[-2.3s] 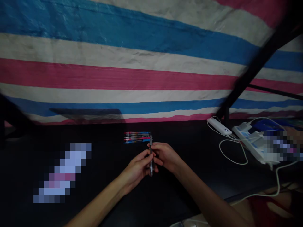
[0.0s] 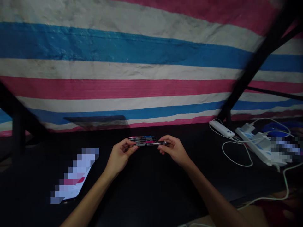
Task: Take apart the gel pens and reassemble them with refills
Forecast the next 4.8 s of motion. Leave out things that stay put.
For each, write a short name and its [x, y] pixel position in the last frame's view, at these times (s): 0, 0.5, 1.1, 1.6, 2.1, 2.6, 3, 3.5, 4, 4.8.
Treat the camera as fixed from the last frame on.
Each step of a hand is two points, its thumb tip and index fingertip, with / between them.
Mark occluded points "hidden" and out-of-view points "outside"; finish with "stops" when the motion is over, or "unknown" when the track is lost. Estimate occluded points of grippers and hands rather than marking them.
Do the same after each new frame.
black gel pen barrel: [153, 144] [154, 146] [157, 146] [156, 147] [159, 145] [155, 149] [163, 144] [163, 142] [166, 139] [170, 142]
grey pen grip tip: [140, 144] [142, 146] [148, 154] [146, 154] [151, 154] [146, 155] [159, 158] [157, 159] [161, 155] [174, 152]
left hand: [138, 148]/[136, 147] [138, 148]/[135, 148] [147, 156]/[146, 157] [143, 157]/[144, 162] [150, 157]/[151, 165] [143, 157]/[146, 156] [153, 165]/[153, 155] [142, 152]/[143, 154] [140, 150]/[140, 153] [137, 153]/[139, 148]
right hand: [160, 145]/[160, 142] [163, 140]/[161, 142] [165, 139]/[163, 140] [163, 138]/[164, 144] [166, 137]/[164, 138] [165, 139]/[165, 145] [169, 128]/[165, 137] [168, 125]/[168, 138] [172, 124]/[172, 136] [168, 134]/[166, 136]

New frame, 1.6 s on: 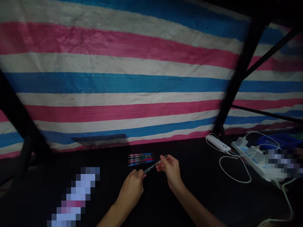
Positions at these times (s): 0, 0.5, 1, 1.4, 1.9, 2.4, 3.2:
black gel pen barrel: [156, 164] [158, 162] [155, 166] [162, 161] [161, 159] [165, 155] [169, 158]
grey pen grip tip: [146, 172] [150, 171] [145, 172] [158, 175] [156, 175] [159, 172] [172, 169]
left hand: [143, 175]/[144, 181] [150, 174]/[150, 183] [143, 175]/[146, 174] [153, 183]/[152, 173] [142, 169]/[143, 172] [140, 168]/[140, 170] [137, 170]/[139, 166]
right hand: [162, 155]/[162, 161] [164, 154]/[162, 155] [164, 155]/[164, 161] [166, 145]/[163, 154] [165, 142]/[166, 154] [169, 141]/[170, 153] [166, 150]/[165, 153]

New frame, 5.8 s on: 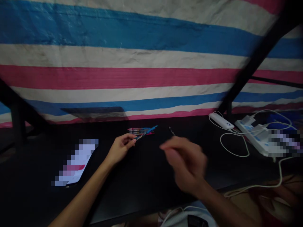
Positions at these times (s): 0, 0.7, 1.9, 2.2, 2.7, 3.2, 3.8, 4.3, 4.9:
blue gel pen: [146, 133] [137, 137] [143, 139] [146, 138] [146, 138] [147, 142] [145, 146] [145, 139] [143, 138]
left hand: [137, 141]/[136, 139] [145, 146]/[144, 144] [138, 142]/[136, 137] [139, 143]/[138, 138] [138, 143]/[138, 137] [142, 148]/[143, 146] [140, 148]/[139, 152] [137, 143]/[137, 138] [136, 141]/[134, 140]
right hand: [157, 150]/[150, 147] [148, 141]/[144, 149] [153, 140]/[151, 142] [154, 138]/[152, 139] [153, 138]/[152, 142] [152, 138]/[153, 146] [151, 143]/[151, 151] [153, 142]/[149, 140] [157, 134]/[154, 135]

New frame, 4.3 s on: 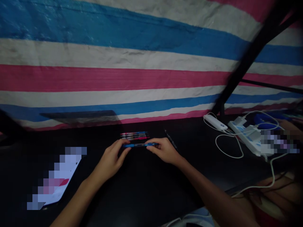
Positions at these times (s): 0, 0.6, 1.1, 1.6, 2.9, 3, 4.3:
right hand: [148, 148]/[144, 146] [152, 139]/[149, 140] [149, 142]/[148, 143] [150, 144]/[149, 141] [151, 143]/[151, 137] [152, 142]/[151, 137] [150, 146]/[150, 136]

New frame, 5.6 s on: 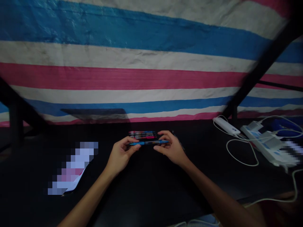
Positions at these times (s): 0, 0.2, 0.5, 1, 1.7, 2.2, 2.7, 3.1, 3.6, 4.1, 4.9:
blue gel pen: [149, 143] [149, 144] [148, 144] [152, 142] [155, 143] [168, 144] [174, 148] [178, 145] [178, 146] [181, 138] [179, 138]
left hand: [141, 146]/[139, 143] [141, 146]/[139, 143] [141, 146]/[139, 143] [139, 140]/[141, 150] [140, 147]/[137, 156] [150, 157]/[150, 158] [149, 155]/[148, 157] [147, 154]/[147, 156] [146, 153]/[146, 156] [141, 148]/[142, 144] [136, 147]/[139, 145]
right hand: [156, 146]/[158, 139] [157, 143]/[158, 147] [156, 145]/[157, 144] [160, 141]/[158, 139] [161, 139]/[160, 140] [176, 127]/[172, 131] [179, 129]/[182, 139] [185, 125]/[185, 137] [183, 126]/[183, 137] [183, 127]/[180, 124] [176, 135]/[176, 134]

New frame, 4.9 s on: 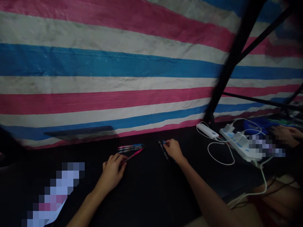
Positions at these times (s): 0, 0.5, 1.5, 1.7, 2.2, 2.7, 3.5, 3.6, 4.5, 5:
pink gel pen: [134, 155] [132, 156] [125, 162] [132, 157] [135, 159] [136, 160] [135, 160] [135, 160] [131, 167] [132, 168]
left hand: [125, 163]/[128, 161] [125, 163]/[128, 161] [136, 166]/[136, 162] [127, 159]/[126, 156] [129, 163]/[129, 161] [130, 164]/[131, 161] [128, 163]/[128, 161] [127, 163]/[128, 161] [124, 165]/[123, 170] [121, 170]/[122, 175]
right hand: [165, 145]/[164, 144] [164, 145]/[164, 143] [140, 164]/[142, 172] [143, 160]/[145, 159] [145, 159]/[144, 159] [144, 158]/[144, 160] [144, 159]/[142, 160] [143, 160]/[142, 160] [139, 164]/[138, 175] [140, 170]/[137, 174]

